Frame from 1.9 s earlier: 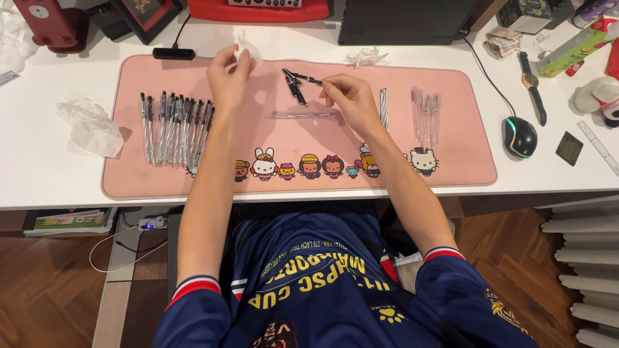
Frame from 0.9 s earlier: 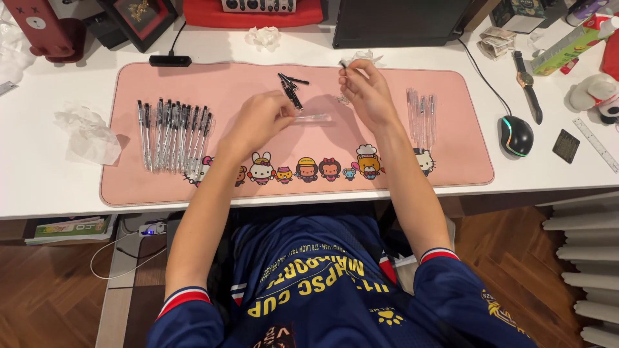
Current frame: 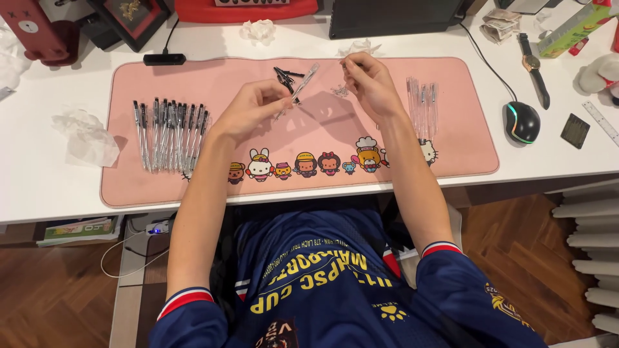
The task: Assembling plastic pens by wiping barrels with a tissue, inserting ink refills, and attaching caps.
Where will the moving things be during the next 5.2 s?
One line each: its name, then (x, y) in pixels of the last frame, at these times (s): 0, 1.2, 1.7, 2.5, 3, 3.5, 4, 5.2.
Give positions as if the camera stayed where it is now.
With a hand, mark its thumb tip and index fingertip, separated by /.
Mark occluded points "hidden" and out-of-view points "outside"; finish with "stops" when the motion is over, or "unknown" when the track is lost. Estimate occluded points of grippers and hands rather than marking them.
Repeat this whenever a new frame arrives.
black pen clicker piece: (345, 63) (333, 78) (333, 73) (321, 75) (317, 77) (314, 76) (313, 71) (314, 67)
clear pen barrel with refill: (296, 92) (295, 104) (296, 105) (294, 101) (292, 101) (291, 99) (295, 99) (297, 97)
right hand: (347, 63)/(343, 65) (342, 65)/(344, 61) (342, 63)/(345, 61) (331, 69)/(330, 69) (327, 73)/(325, 72) (325, 76)/(320, 69) (320, 76)/(316, 55) (323, 72)/(318, 51)

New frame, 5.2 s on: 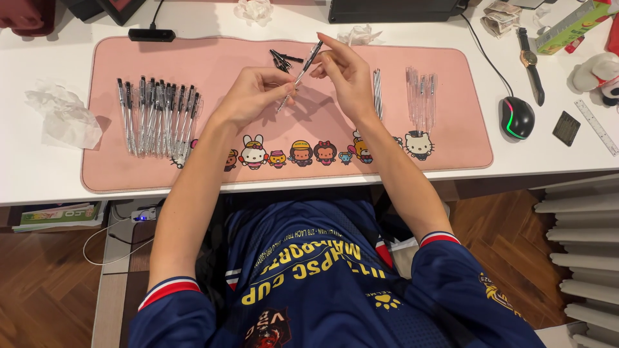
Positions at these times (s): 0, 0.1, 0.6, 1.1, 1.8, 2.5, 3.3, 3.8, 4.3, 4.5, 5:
black pen clicker piece: (316, 49) (316, 51) (317, 52) (320, 59) (234, 39) (125, 87) (120, 86) stops
clear pen barrel with refill: (297, 81) (296, 83) (299, 83) (302, 89) (225, 67) (130, 111) (124, 116) stops
left hand: (294, 87)/(298, 86) (293, 88)/(297, 86) (300, 88)/(301, 86) (303, 95)/(304, 92) (221, 75)/(224, 73) (128, 132)/(138, 139) (304, 79)/(296, 86) (303, 82)/(293, 91) (308, 86)/(298, 97) stops
right hand: (324, 56)/(319, 34) (322, 57)/(318, 38) (302, 70)/(313, 35) (306, 71)/(304, 82) (310, 74)/(305, 77) (309, 78)/(306, 86) (290, 106)/(300, 108) (447, 80)/(454, 85) (439, 100)/(443, 105) (440, 99)/(444, 106) (444, 97)/(447, 109)

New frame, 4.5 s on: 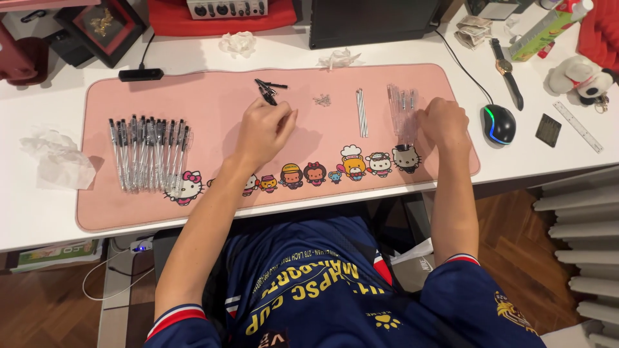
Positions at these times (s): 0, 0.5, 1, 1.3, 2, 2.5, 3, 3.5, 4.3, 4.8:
empty clear pen barrel: (422, 118) (421, 111) (315, 97) (258, 89) (277, 81) (283, 89) (289, 91) (293, 89) (303, 74) (280, 96)
small crumpled white tissue: (339, 60) (339, 60) (339, 60) (326, 63) (298, 70) (291, 79) (293, 87) (300, 76) (296, 86) (282, 115)
left hand: (295, 114)/(286, 123) (296, 113)/(287, 124) (305, 97)/(314, 92) (252, 77)/(262, 85) (277, 92)/(278, 79) (281, 98)/(280, 92) (288, 101)/(297, 98) (291, 99)/(295, 105) (297, 106)/(296, 103) (275, 82)/(281, 79)
right hand: (425, 113)/(430, 119) (429, 109)/(434, 121) (317, 106)/(323, 101) (304, 81)/(306, 67) (298, 70)/(307, 64) (294, 84)/(296, 76) (291, 78)/(288, 81) (303, 71)/(299, 83) (296, 77)/(290, 84) (273, 110)/(276, 119)

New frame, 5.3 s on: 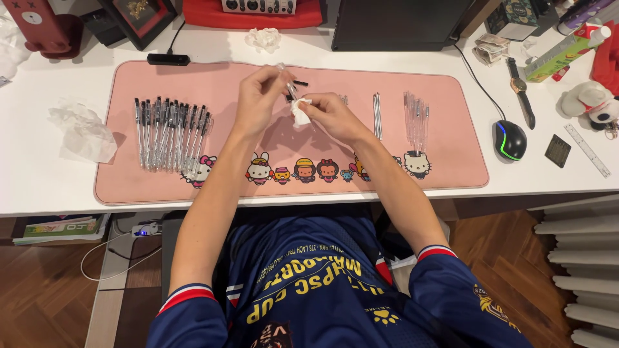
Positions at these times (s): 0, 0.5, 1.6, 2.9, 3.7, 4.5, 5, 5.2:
empty clear pen barrel: (292, 91) (289, 75) (309, 90) (308, 94) (307, 94) (310, 93) (304, 94) (319, 83)
small crumpled white tissue: (301, 112) (303, 106) (320, 81) (324, 79) (315, 84) (314, 86) (305, 93) (323, 77)
left hand: (288, 72)/(291, 81) (296, 79)/(300, 77) (304, 91)/(319, 104) (305, 97)/(311, 93) (305, 98)/(317, 100) (307, 100)/(315, 101) (303, 104)/(309, 100) (299, 97)/(304, 98)
right hand: (295, 104)/(294, 117) (296, 99)/(296, 115) (323, 73)/(308, 74) (333, 69)/(321, 78) (323, 76)/(309, 70) (318, 78)/(316, 74) (309, 86)/(309, 84) (332, 72)/(328, 71)

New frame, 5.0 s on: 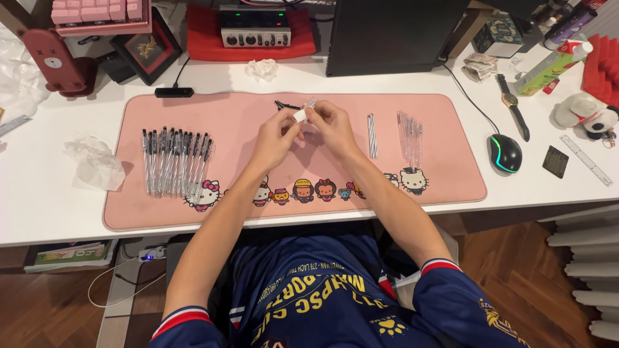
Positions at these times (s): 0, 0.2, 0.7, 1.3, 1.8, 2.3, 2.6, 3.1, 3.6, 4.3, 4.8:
empty clear pen barrel: (300, 116) (314, 105) (317, 95) (292, 119) (288, 107) (253, 92) (286, 107) (303, 116) (313, 114) (300, 118) (288, 114)
small crumpled white tissue: (301, 115) (318, 99) (307, 111) (299, 143) (299, 143) (306, 141) (315, 104) (307, 113) (327, 97) (299, 137) (299, 141)
left hand: (300, 126)/(305, 122) (295, 119)/(301, 120) (299, 118)/(304, 122) (291, 108)/(299, 110) (290, 108)/(296, 108) (251, 91)/(261, 92) (283, 103)/(298, 104) (300, 123)/(307, 133) (303, 123)/(309, 138) (283, 101)/(294, 106) (282, 101)/(287, 100)
right hand: (305, 109)/(305, 107) (325, 94)/(322, 94) (313, 104)/(307, 106) (299, 129)/(293, 138) (301, 130)/(294, 138) (303, 133)/(299, 140) (324, 103)/(315, 99) (310, 106)/(304, 101) (332, 94)/(325, 94) (298, 130)/(296, 134) (299, 136)/(296, 144)

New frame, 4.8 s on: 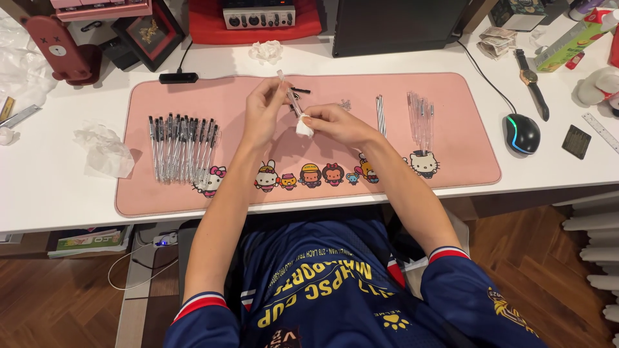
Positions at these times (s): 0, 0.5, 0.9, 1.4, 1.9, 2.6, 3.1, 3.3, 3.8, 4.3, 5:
empty clear pen barrel: (292, 98) (289, 86) (254, 75) (267, 77) (273, 82) (279, 84) (304, 108) (309, 105) (305, 110) (304, 106) (310, 95)
small crumpled white tissue: (305, 126) (305, 120) (306, 111) (306, 71) stops
tiny metal spring: hidden hidden hidden hidden (346, 103) (337, 90) (327, 76) (323, 77) (320, 80) (316, 78) hidden
left hand: (286, 84)/(291, 83) (296, 88)/(303, 92) (253, 74)/(261, 76) (267, 77)/(277, 86) (274, 81)/(282, 86) (279, 85)/(288, 90) (305, 107)/(316, 114) (306, 108)/(318, 115) (305, 110)/(318, 117) (303, 106)/(316, 113) (303, 100)/(312, 104)
right hand: (304, 121)/(301, 128) (304, 113)/(301, 123) (307, 105)/(302, 115) (352, 89)/(351, 92) (358, 99)/(357, 102) (368, 78)/(372, 78) (335, 62)/(334, 62) (331, 68)/(331, 67) (324, 77)/(322, 77) (319, 81)/(313, 76) (337, 71)/(338, 65)

